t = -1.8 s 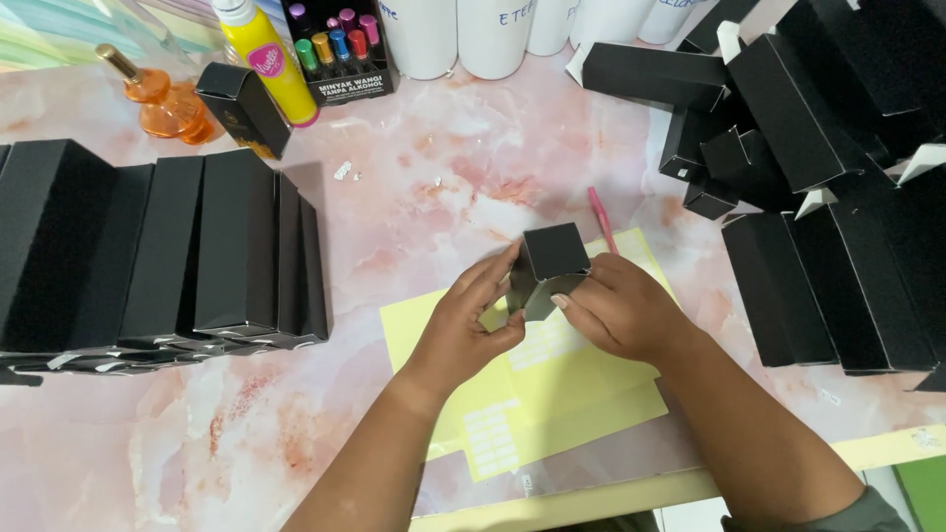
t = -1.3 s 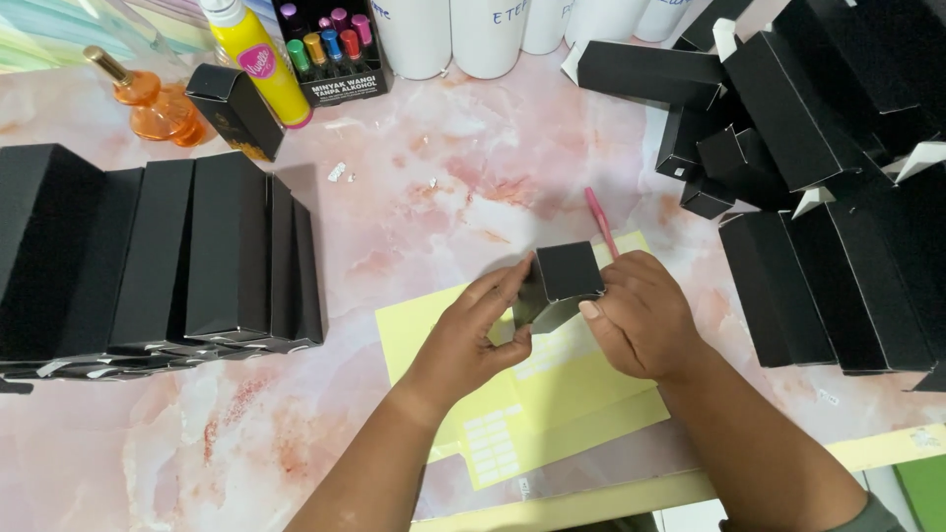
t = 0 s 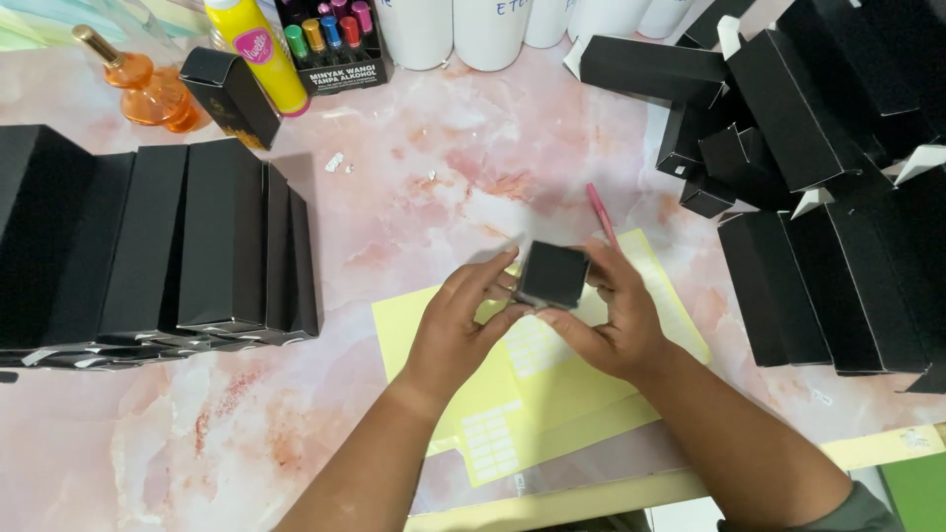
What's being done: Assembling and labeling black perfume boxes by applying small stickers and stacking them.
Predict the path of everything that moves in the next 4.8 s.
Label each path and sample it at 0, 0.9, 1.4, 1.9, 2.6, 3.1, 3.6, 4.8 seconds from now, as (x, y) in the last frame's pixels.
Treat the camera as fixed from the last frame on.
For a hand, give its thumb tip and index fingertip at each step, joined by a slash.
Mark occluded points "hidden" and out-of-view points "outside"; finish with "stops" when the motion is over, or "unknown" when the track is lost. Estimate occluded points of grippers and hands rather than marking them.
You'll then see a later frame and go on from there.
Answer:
long black perfume box: (551, 278) (545, 265) (543, 268) (540, 263) (485, 281) (482, 265) (472, 293) (482, 274)
left hand: (526, 308)/(511, 246) (523, 310)/(498, 259) (533, 312)/(509, 249) (520, 328)/(502, 247) (480, 294)/(429, 229) (413, 250)/(397, 210) (422, 255)/(413, 226) (466, 270)/(412, 219)
right hand: (545, 309)/(586, 239) (546, 301)/(580, 222) (567, 295)/(557, 258) (531, 312)/(528, 259) (526, 338)/(511, 262) (546, 310)/(532, 252) (530, 362)/(502, 282) (527, 375)/(504, 255)

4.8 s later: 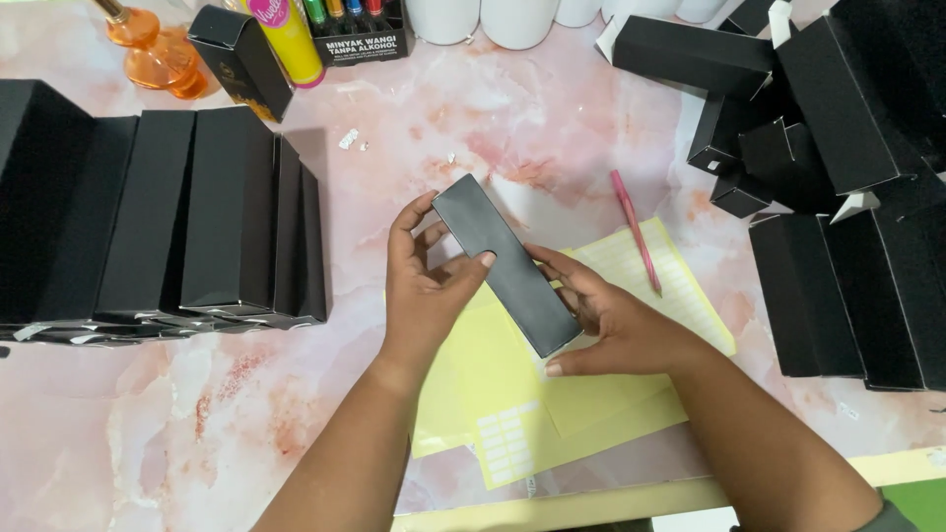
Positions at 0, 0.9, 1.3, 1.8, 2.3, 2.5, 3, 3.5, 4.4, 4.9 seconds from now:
long black perfume box: (506, 266) (500, 270) (500, 268) (502, 257) (487, 250) (483, 246) (489, 247) (479, 239) (549, 263) (499, 246)
left hand: (489, 261)/(433, 203) (478, 253)/(442, 201) (475, 251)/(438, 198) (438, 234)/(421, 216) (469, 251)/(430, 216) (464, 249)/(444, 212) (477, 259)/(447, 203) (481, 266)/(455, 224) (526, 312)/(524, 248) (489, 311)/(485, 249)
right hand: (547, 375)/(528, 247) (546, 315)/(534, 257) (551, 327)/(535, 265) (564, 338)/(542, 249) (549, 329)/(545, 268) (537, 335)/(534, 278) (550, 318)/(555, 245) (531, 348)/(544, 247) (580, 268)/(583, 225) (632, 274)/(670, 288)

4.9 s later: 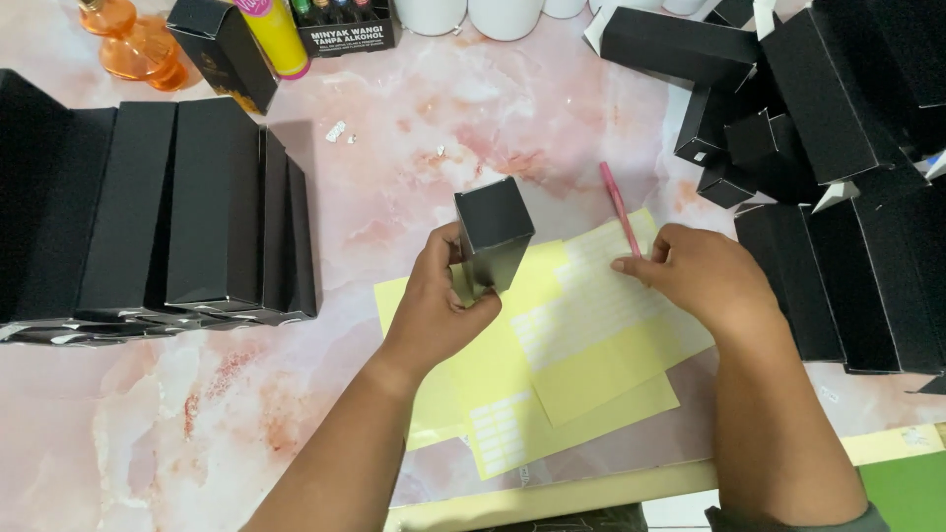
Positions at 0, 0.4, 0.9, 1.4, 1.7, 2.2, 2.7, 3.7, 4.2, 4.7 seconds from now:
long black perfume box: (492, 236) (500, 245) (501, 247) (504, 248) stops
pink pen: (621, 214) (590, 186) (632, 219) (620, 219) (620, 220) (623, 219) (630, 219) (634, 213) (633, 213) (649, 203)
right hand: (623, 262)/(660, 276) (609, 249)/(601, 245) (550, 228)/(573, 245) (549, 236)/(572, 255) (547, 234)/(570, 253) (550, 235)/(572, 253) (558, 230)/(575, 250) (566, 232)/(583, 249) (569, 234)/(586, 251) (576, 222)/(595, 240)

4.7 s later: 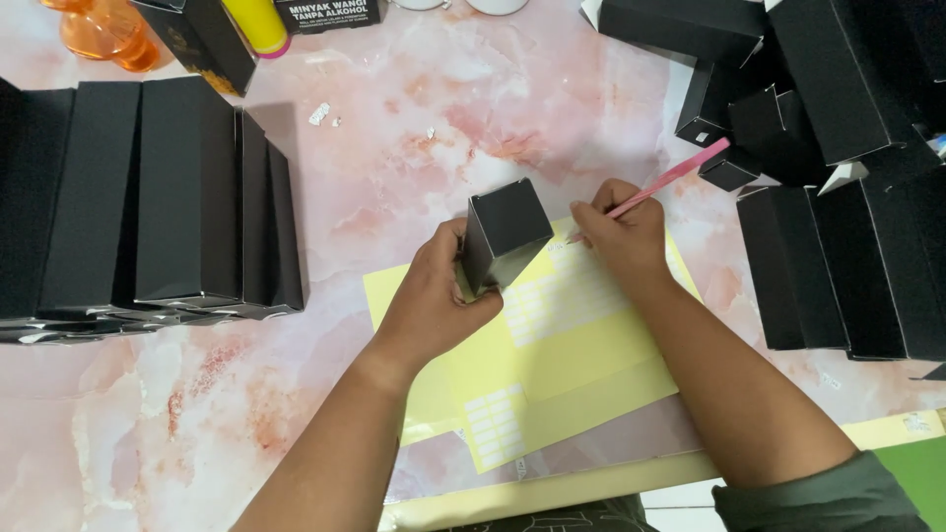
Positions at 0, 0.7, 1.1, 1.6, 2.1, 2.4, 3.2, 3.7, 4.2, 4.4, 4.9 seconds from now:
pink pen: (653, 188) (640, 197) (608, 197) stops
small white sticker: hidden hidden hidden hidden hidden hidden (557, 256) (593, 224) (560, 333) (558, 331) (556, 321)
left hand: (491, 299)/(483, 238) (490, 297)/(484, 242) (494, 296)/(487, 239) (497, 298)/(488, 237) (497, 299)/(487, 236) (497, 298)/(487, 235) (499, 296)/(491, 235) (504, 331)/(451, 288) (556, 344)/(546, 326) (553, 341)/(537, 316) (550, 336)/(542, 330)
right hand: (575, 208)/(594, 227) (614, 249)/(639, 198) (573, 245)/(565, 217) (569, 249)/(558, 225) (568, 248)/(557, 227) (575, 250)/(562, 232) (566, 277)/(567, 268) (593, 228)/(668, 182) (582, 342)/(615, 402) (566, 372)/(606, 395) (568, 334)/(599, 362)

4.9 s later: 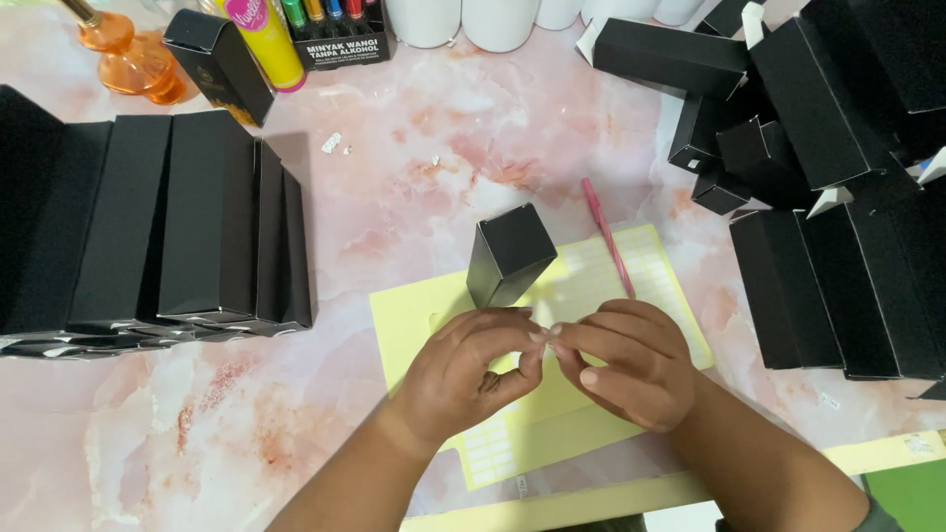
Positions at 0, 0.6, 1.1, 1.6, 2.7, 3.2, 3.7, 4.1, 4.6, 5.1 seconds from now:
long black perfume box: (510, 256) (456, 231) (455, 244) (451, 246) (604, 321) (557, 336) (576, 282) (585, 261) (585, 252) (589, 248)
small white sticker: (545, 334) (564, 321) (528, 320) (535, 310) hidden hidden hidden (531, 330) (522, 316) (524, 307)
left hand: (541, 349)/(533, 343) (492, 294)/(445, 227) (477, 272)/(469, 260) (487, 287)/(469, 265) (575, 376)/(573, 308) (537, 316)/(541, 281) (547, 439)/(514, 245) (531, 346)/(523, 265) (525, 332)/(521, 281) (536, 342)/(524, 261)
right hand: (558, 347)/(585, 372) (575, 336)/(601, 352) (536, 327)/(544, 333) (542, 314)/(572, 290) (642, 240)/(640, 218) (605, 265)/(584, 229) (623, 213)/(631, 201) (647, 197)/(657, 189) (651, 194)/(665, 187) (659, 193)/(676, 188)

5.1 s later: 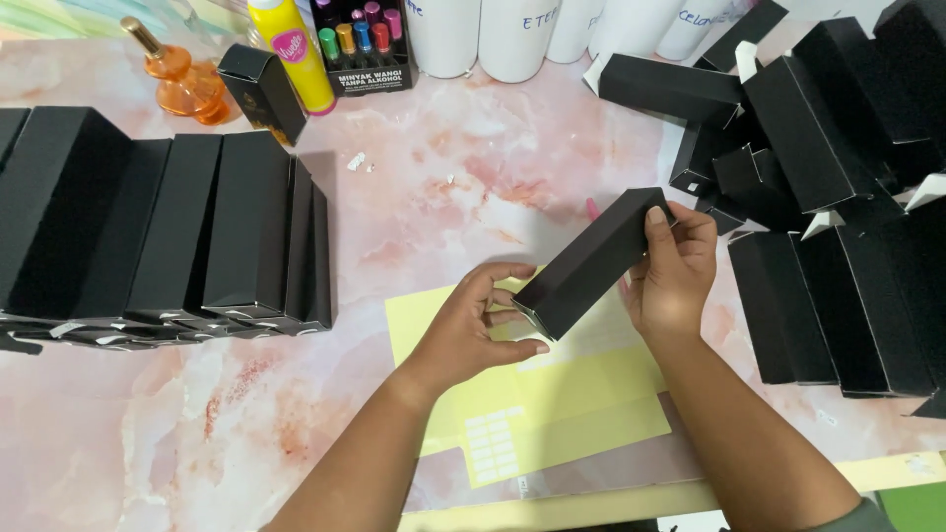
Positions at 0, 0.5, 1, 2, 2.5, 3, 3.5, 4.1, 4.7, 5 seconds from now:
long black perfume box: (591, 265) (557, 225) (286, 162) (101, 202) stops
small white sticker: (529, 318) (469, 246) (224, 264) hidden hidden hidden hidden hidden hidden hidden
long black perfume box: (809, 133) (809, 133) (809, 133) (809, 133) (809, 133) (809, 133) (796, 129) (661, 194) (528, 234) (541, 241)
left hand: (539, 350)/(530, 274) (482, 271)/(433, 247) (393, 342)/(327, 310) (318, 300)/(248, 330) (480, 236)/(485, 226) (498, 243)/(500, 213) (780, 183)/(764, 179) (526, 174)/(515, 156) (430, 238)/(434, 204) (449, 247)/(463, 204)
right hand: (657, 215)/(673, 210) (638, 215)/(658, 204) (357, 69)/(348, 50) (167, 130)/(156, 54) (511, 248)/(504, 219) (529, 288)/(523, 239) (778, 227)/(830, 171) (714, 230)/(743, 194) (575, 229)/(591, 211) (586, 228)/(603, 209)

